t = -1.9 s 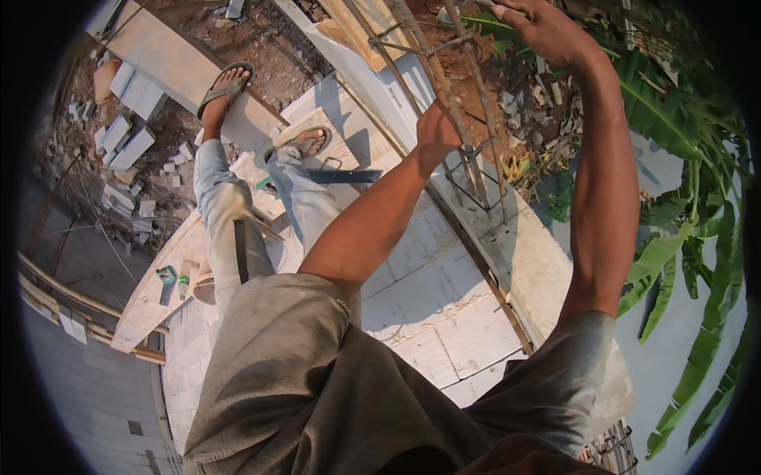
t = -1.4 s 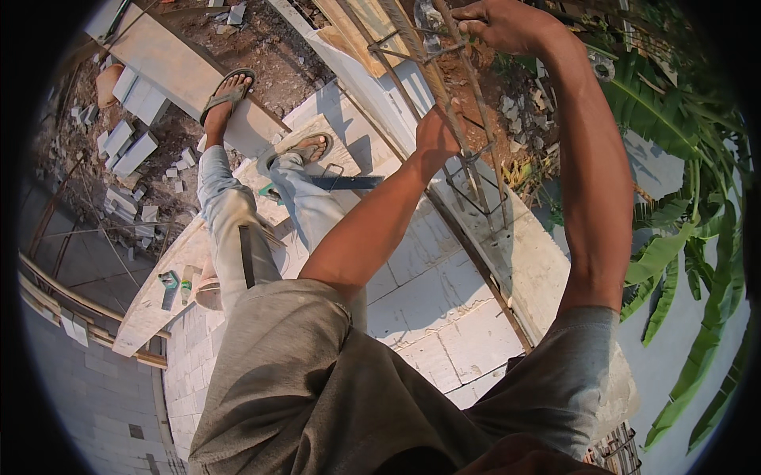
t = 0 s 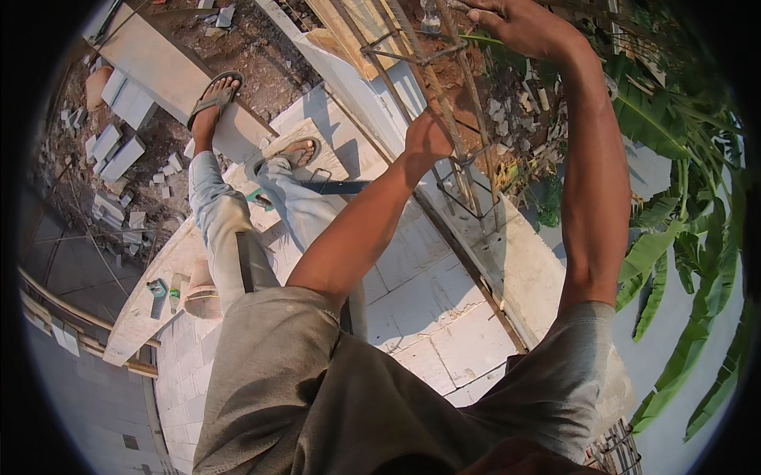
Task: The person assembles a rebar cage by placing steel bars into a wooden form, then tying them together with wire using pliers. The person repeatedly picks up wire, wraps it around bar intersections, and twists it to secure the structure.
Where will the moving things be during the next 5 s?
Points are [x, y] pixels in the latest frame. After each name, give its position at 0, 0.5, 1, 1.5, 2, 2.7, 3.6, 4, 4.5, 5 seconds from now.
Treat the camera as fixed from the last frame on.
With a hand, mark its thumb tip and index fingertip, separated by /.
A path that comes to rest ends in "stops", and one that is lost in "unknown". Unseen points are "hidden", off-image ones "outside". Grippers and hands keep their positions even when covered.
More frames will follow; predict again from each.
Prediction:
claw hammer: [458, 6] [440, 28] [448, 24] [456, 19] [446, 37] [445, 34] [453, 30] [459, 10] [452, 43] [491, 7]
left hand: [433, 108]/[440, 98] [444, 117]/[448, 112] [448, 121]/[448, 113] [449, 118]/[443, 110] [451, 119]/[443, 114] [451, 117]/[443, 117] [444, 101]/[439, 112] [443, 125]/[440, 112] [446, 117]/[444, 110] [441, 104]/[445, 106]
right hand: [478, 5]/outside [471, 35]/[448, 23] [476, 27]/[454, 13] [487, 18]/[474, 3] [480, 35]/[467, 22] [476, 43]/[468, 29] [493, 31]/[476, 7] [489, 25]/[476, 2] [482, 48]/[469, 28] [491, 17]/outside

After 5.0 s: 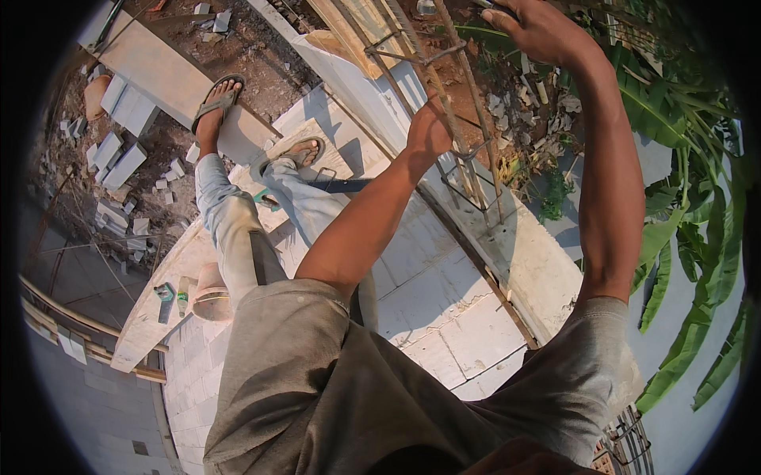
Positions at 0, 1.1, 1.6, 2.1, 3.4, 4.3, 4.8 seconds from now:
claw hammer: [487, 5] [486, 17] [464, 54] hidden [529, 125] [338, 266] [303, 271]
long steel rebar cage: [419, 57] [403, 59] [408, 58] [402, 60] [371, 37] [347, 14] [346, 10]
left hand: [442, 100]/[446, 102] [446, 110]/[437, 104] [450, 104]/[440, 99] [444, 105]/[439, 107] [436, 97]/[429, 98] [384, 68]/[368, 60] [415, 90]/[401, 82]
right hand: [488, 15]/outside [486, 34]/[469, 9] [506, 76]/[492, 58] [506, 17]/outside [521, 149]/[522, 145] [332, 280]/[326, 277] [300, 280]/[296, 279]

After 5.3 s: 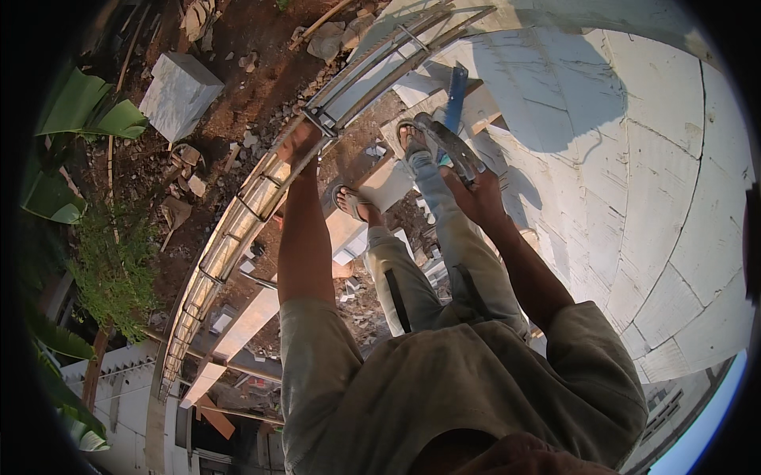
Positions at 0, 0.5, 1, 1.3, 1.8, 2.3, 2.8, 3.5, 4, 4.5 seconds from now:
claw hammer: [454, 157] [346, 57] [357, 70] [340, 63] [349, 48] [352, 138] [357, 204] [318, 193] [299, 204] [309, 191]
long steel rebar cage: [259, 196] [266, 189] [272, 183] [258, 187] [266, 181] [225, 238] [229, 208] [216, 206] stops
left hand: [293, 120]/[284, 118] [301, 112]/[295, 127] [309, 99]/[307, 128] [298, 105]/[293, 128] [318, 114]/[304, 104] [247, 159]/[239, 144] [273, 196]/[235, 167] [247, 184]/[226, 170] [241, 168]/[218, 154] [252, 175]/[229, 159]
right hand: [443, 172]/[453, 158] [352, 74]/[374, 66] [368, 84]/[384, 77] [357, 81]/[370, 75] [363, 62]/[363, 46] [411, 58]/[415, 34] [358, 216]/[367, 212] [322, 211]/[329, 201] [303, 216]/[307, 193] [314, 205]/[320, 192]

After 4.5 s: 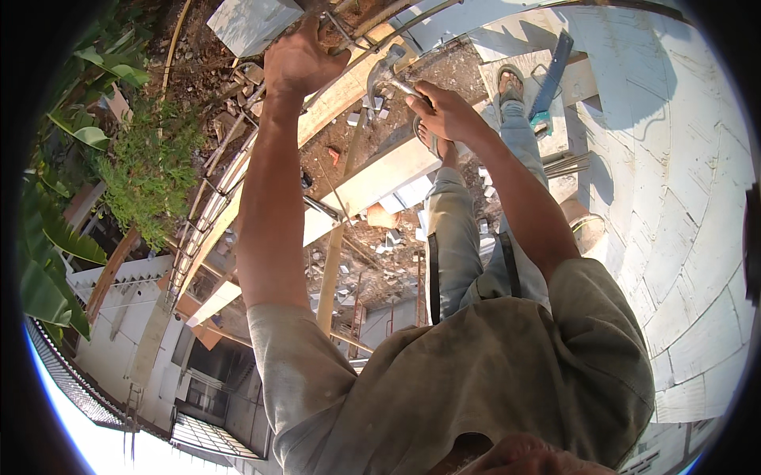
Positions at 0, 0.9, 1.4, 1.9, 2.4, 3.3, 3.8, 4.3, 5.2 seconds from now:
claw hammer: [404, 88] [409, 67] [397, 116] [395, 89] [476, 86] outside [594, 103] outside outside
long steel rebar cage: [285, 77] [290, 77] [289, 78] [292, 73] [278, 100] [311, 105] [316, 100] [326, 119] [324, 98]
left hand: [343, 51]/[317, 33] [341, 48]/[314, 28] [331, 48]/[312, 5] [329, 57]/[309, 15] [342, 47]/[313, 10] [361, 56]/[346, 34] [366, 69]/[345, 46] [382, 89]/[372, 71] [365, 63]/[353, 45]
right hand: [409, 102]/[414, 94] [411, 86]/[416, 76] [409, 131]/[412, 116] [405, 100]/[409, 86] [470, 113]/[474, 98] [551, 25]/outside [586, 119]/[593, 124] [530, 9]/outside [427, 8]/outside

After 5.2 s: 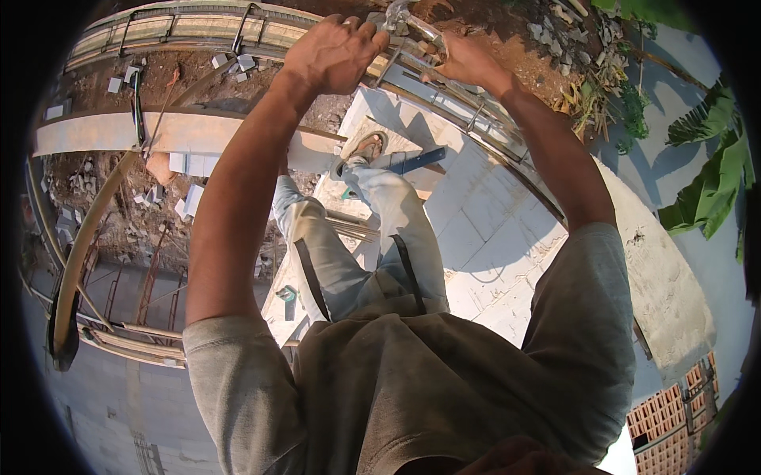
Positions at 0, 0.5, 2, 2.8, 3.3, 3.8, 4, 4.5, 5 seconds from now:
claw hammer: [423, 30] [403, 40] outside outside [417, 1] outside [427, 9] [428, 17] outside
long steel rebar cage: [297, 38] [290, 32] [411, 37] [426, 21] [426, 21] [425, 27] [417, 32] [420, 27] [421, 25]
left hand: [356, 55]/[371, 37] [337, 61]/[361, 29] [476, 90]/[473, 88] [476, 74]/[477, 74] [476, 69]/[466, 62] [484, 72]/[477, 71] [478, 76]/[467, 76] [482, 76]/[469, 66] [482, 71]/[447, 61]
right hand: [424, 71]/[444, 44] [410, 73]/[421, 53] [455, 20]/[452, 2] outside [441, 7]/outside outside [443, 5]/outside [451, 15]/outside outside

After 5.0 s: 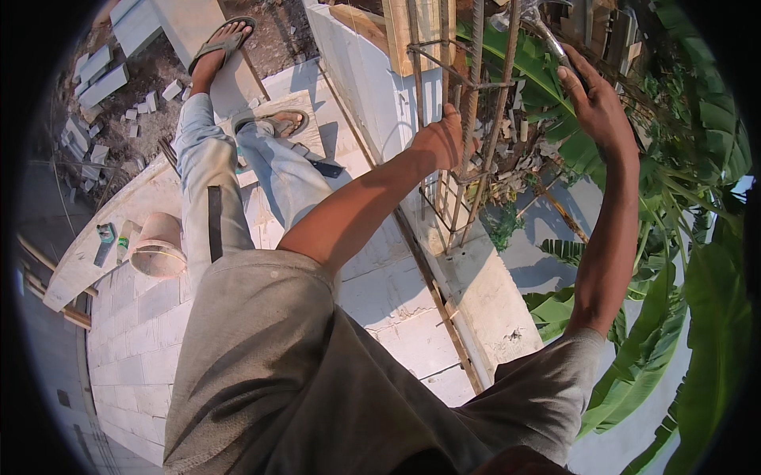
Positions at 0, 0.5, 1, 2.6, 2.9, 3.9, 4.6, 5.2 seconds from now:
claw hammer: [549, 38] [511, 79] [538, 36] [536, 57] [534, 49] [503, 73] [530, 68] [529, 60]
left hand: [474, 138]/[446, 107] [472, 145]/[457, 129] [472, 142]/[446, 110] [463, 153]/[451, 118] [472, 138]/[450, 114] [475, 141]/[444, 105] [474, 142]/[448, 110] [466, 144]/[457, 122]
right hand: [551, 71]/[552, 46] [538, 93]/[539, 70] [541, 75]/[543, 48] [532, 93]/[531, 68] [546, 75]/[544, 54] [532, 89]/[533, 66] [539, 92]/[540, 68] [539, 89]/[541, 66]

